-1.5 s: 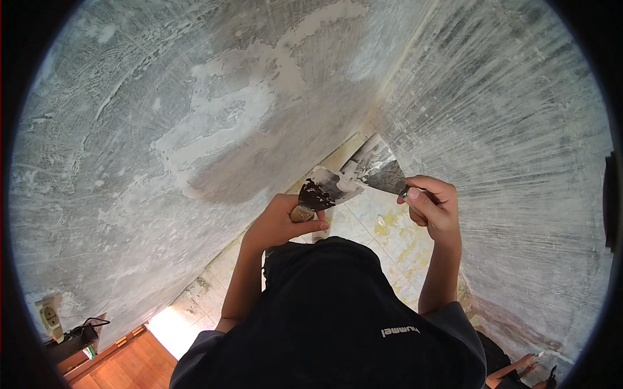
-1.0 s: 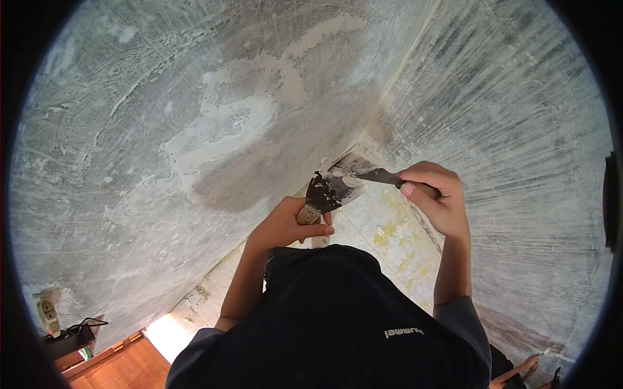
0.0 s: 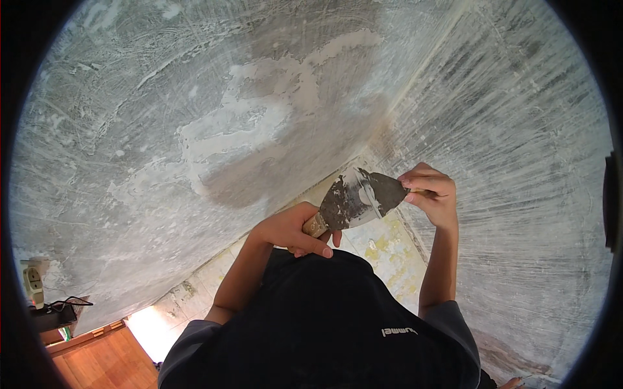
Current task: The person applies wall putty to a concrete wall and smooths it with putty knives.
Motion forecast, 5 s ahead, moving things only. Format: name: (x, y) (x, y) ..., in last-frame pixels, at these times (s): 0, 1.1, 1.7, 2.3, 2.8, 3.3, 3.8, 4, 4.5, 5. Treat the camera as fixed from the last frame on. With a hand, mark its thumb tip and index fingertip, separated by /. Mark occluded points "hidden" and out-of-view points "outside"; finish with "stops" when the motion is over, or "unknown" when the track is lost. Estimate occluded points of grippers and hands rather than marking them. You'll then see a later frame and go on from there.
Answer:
wide putty knife with wooden handle: (338, 205) (351, 193) (357, 201) (363, 204) (350, 182) (343, 200) (339, 194) (327, 187) (315, 183) (309, 179)
narrower putty knife with wooden handle: (392, 191) (390, 173) (392, 179) (394, 181) (371, 200) (395, 169) (394, 170) (401, 173) (365, 170) (355, 163)
left hand: (328, 258)/(332, 243) (353, 232)/(344, 235) (360, 238)/(348, 243) (366, 239)/(354, 248) (361, 217)/(350, 230) (351, 236)/(344, 242) (355, 225)/(348, 230) (339, 210)/(332, 221) (324, 197)/(321, 212) (319, 195)/(315, 207)
right hand: (403, 200)/(404, 184) (388, 192)/(382, 183) (385, 196)/(380, 185) (389, 205)/(387, 193) (371, 215)/(370, 204) (390, 191)/(413, 174) (384, 193)/(387, 180) (394, 196)/(399, 178) (382, 196)/(377, 176) (374, 190)/(371, 169)

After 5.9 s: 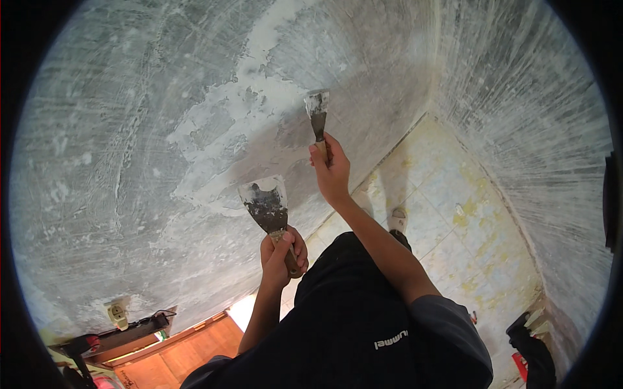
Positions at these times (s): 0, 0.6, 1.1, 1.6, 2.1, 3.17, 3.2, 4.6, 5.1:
wide putty knife with wooden handle: (272, 220) (271, 218) (272, 211) (277, 211) (275, 199) (275, 203) (276, 203) (322, 175) (353, 160)
narrower putty knife with wooden handle: (318, 126) (318, 136) (313, 117) (302, 143) (338, 172) (339, 118) (336, 116) (370, 168) (434, 115)
left hand: (285, 232)/(291, 242) (279, 232)/(282, 242) (277, 227)/(282, 238) (281, 225)/(284, 234) (288, 219)/(286, 224) (299, 226)/(289, 225) (299, 226)/(289, 225) (344, 202)/(334, 199) (388, 178)/(375, 180)
right hand: (311, 150)/(317, 138) (307, 153)/(319, 141) (307, 145)/(319, 133) (298, 161)/(310, 148) (335, 198)/(344, 185) (334, 140)/(343, 132) (332, 139)/(341, 130) (388, 189)/(386, 165) (455, 133)/(451, 111)

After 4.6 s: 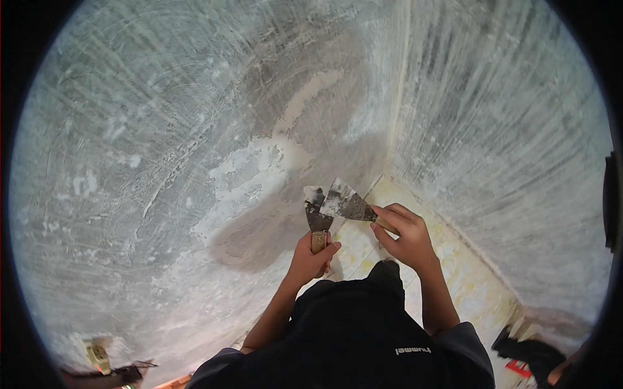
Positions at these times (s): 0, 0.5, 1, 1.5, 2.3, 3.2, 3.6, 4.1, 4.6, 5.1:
wide putty knife with wooden handle: (318, 223) (344, 209) (346, 215) (340, 213) (337, 208) (332, 207) (334, 200) (326, 190) (339, 176) (316, 176)
narrower putty knife with wooden handle: (363, 211) (404, 170) (374, 91) (364, 71) (365, 73) (359, 102) (328, 117) (344, 141) (385, 147) (385, 147)
left hand: (337, 244)/(328, 242) (371, 221)/(362, 224) (376, 220)/(367, 227) (371, 219)/(363, 225) (366, 214)/(359, 220) (362, 214)/(355, 220) (367, 208)/(358, 214) (359, 199)/(349, 204) (359, 200)/(351, 198) (342, 200)/(332, 197)
right hand: (377, 225)/(375, 208) (420, 181)/(417, 165) (393, 95)/(387, 83) (383, 72)/(374, 65) (385, 72)/(375, 66) (369, 116)/(367, 104) (330, 136)/(335, 128) (348, 154)/(350, 149) (399, 165)/(399, 148) (389, 167)/(392, 155)

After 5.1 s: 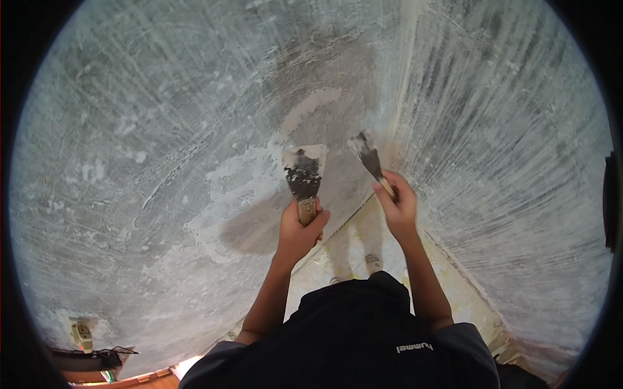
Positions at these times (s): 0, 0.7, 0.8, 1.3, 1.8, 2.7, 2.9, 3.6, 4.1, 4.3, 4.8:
wide putty knife with wooden handle: (305, 188) (281, 204) (284, 204) (298, 194) (331, 178) (318, 169) (295, 172) (277, 181) (290, 178) (257, 210) (284, 192)
narrower putty knife with wooden handle: (374, 165) (334, 124) (329, 119) (353, 174) (377, 165) (379, 170) (367, 140) (325, 128) (340, 142) (322, 140) (349, 141)
left hand: (328, 212)/(319, 209) (306, 228)/(297, 226) (307, 228)/(298, 225) (315, 217)/(306, 216) (339, 204)/(328, 201) (337, 196)/(328, 193) (321, 196)/(313, 194) (308, 198)/(298, 199) (314, 197)/(306, 198) (287, 225)/(277, 226) (313, 210)/(302, 210)
right hand: (376, 185)/(380, 173) (333, 144)/(337, 136) (329, 140)/(335, 133) (356, 189)/(360, 177) (385, 186)/(391, 170) (387, 183)/(392, 168) (370, 159)/(374, 149) (325, 146)/(329, 142) (335, 158)/(340, 153) (324, 156)/(330, 150) (345, 155)/(349, 151)

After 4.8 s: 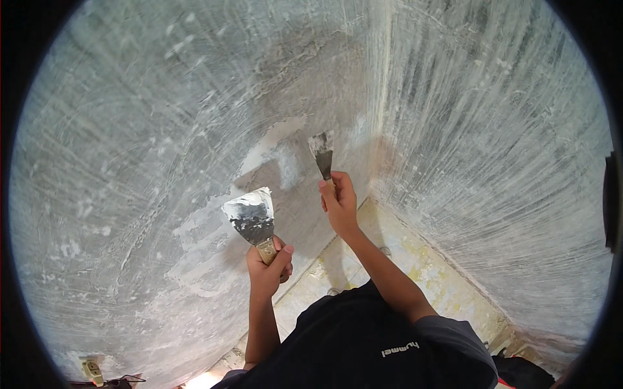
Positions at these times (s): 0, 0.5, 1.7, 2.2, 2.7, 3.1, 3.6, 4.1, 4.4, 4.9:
wide putty knife with wooden handle: (258, 231) (251, 245) (262, 241) (258, 234) (264, 232) (262, 235) (258, 237) (263, 237) (274, 234) (311, 238)
narrower putty knife with wooden handle: (325, 166) (320, 160) (308, 167) (308, 164) (306, 164) (308, 164) (305, 164) (305, 164) (306, 158) (343, 128)
left hand: (289, 247)/(278, 248) (280, 261)/(271, 262) (288, 259)/(279, 261) (286, 253)/(278, 256) (291, 250)/(281, 252) (289, 251)/(279, 254) (285, 254)/(276, 257) (292, 251)/(283, 255) (307, 237)/(299, 243) (340, 223)/(336, 232)
right hand: (321, 182)/(325, 176) (314, 177)/(317, 176) (314, 184)/(320, 173) (314, 181)/(320, 169) (312, 182)/(319, 169) (314, 182)/(322, 170) (320, 167)/(302, 180) (313, 164)/(305, 183) (321, 159)/(316, 178) (361, 132)/(353, 121)

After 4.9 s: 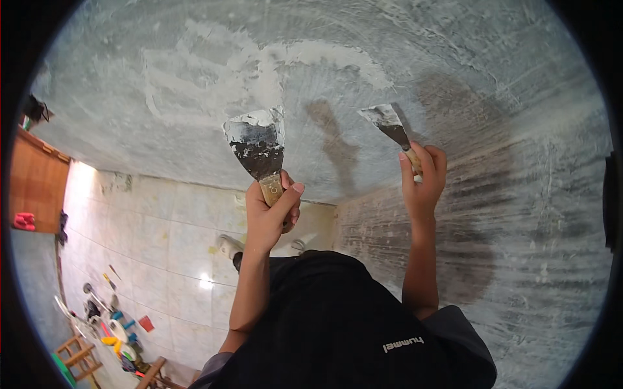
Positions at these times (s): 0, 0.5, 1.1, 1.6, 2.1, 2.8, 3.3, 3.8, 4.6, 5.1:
wide putty knife with wooden handle: (264, 164) (274, 169) (286, 179) (297, 186) (306, 197) (294, 191) (253, 192) (253, 191) (175, 153) (162, 147)
narrower putty knife with wooden handle: (399, 136) (413, 125) (414, 127) (354, 200) (354, 191) (337, 189) (347, 133) (325, 116) (292, 137) (260, 112)
left hand: (299, 185)/(286, 188) (305, 193)/(293, 195) (313, 205)/(297, 211) (323, 215)/(303, 218) (331, 225)/(311, 228) (322, 215)/(304, 220) (290, 203)/(276, 210) (282, 199)/(276, 209) (185, 167)/(192, 183) (168, 161)/(167, 180)
right hand: (405, 157)/(412, 142) (422, 143)/(425, 130) (432, 149)/(433, 133) (369, 218)/(373, 201) (367, 213)/(373, 197) (353, 210)/(357, 195) (364, 153)/(367, 138) (335, 137)/(340, 123) (283, 149)/(278, 156) (248, 123)/(238, 132)

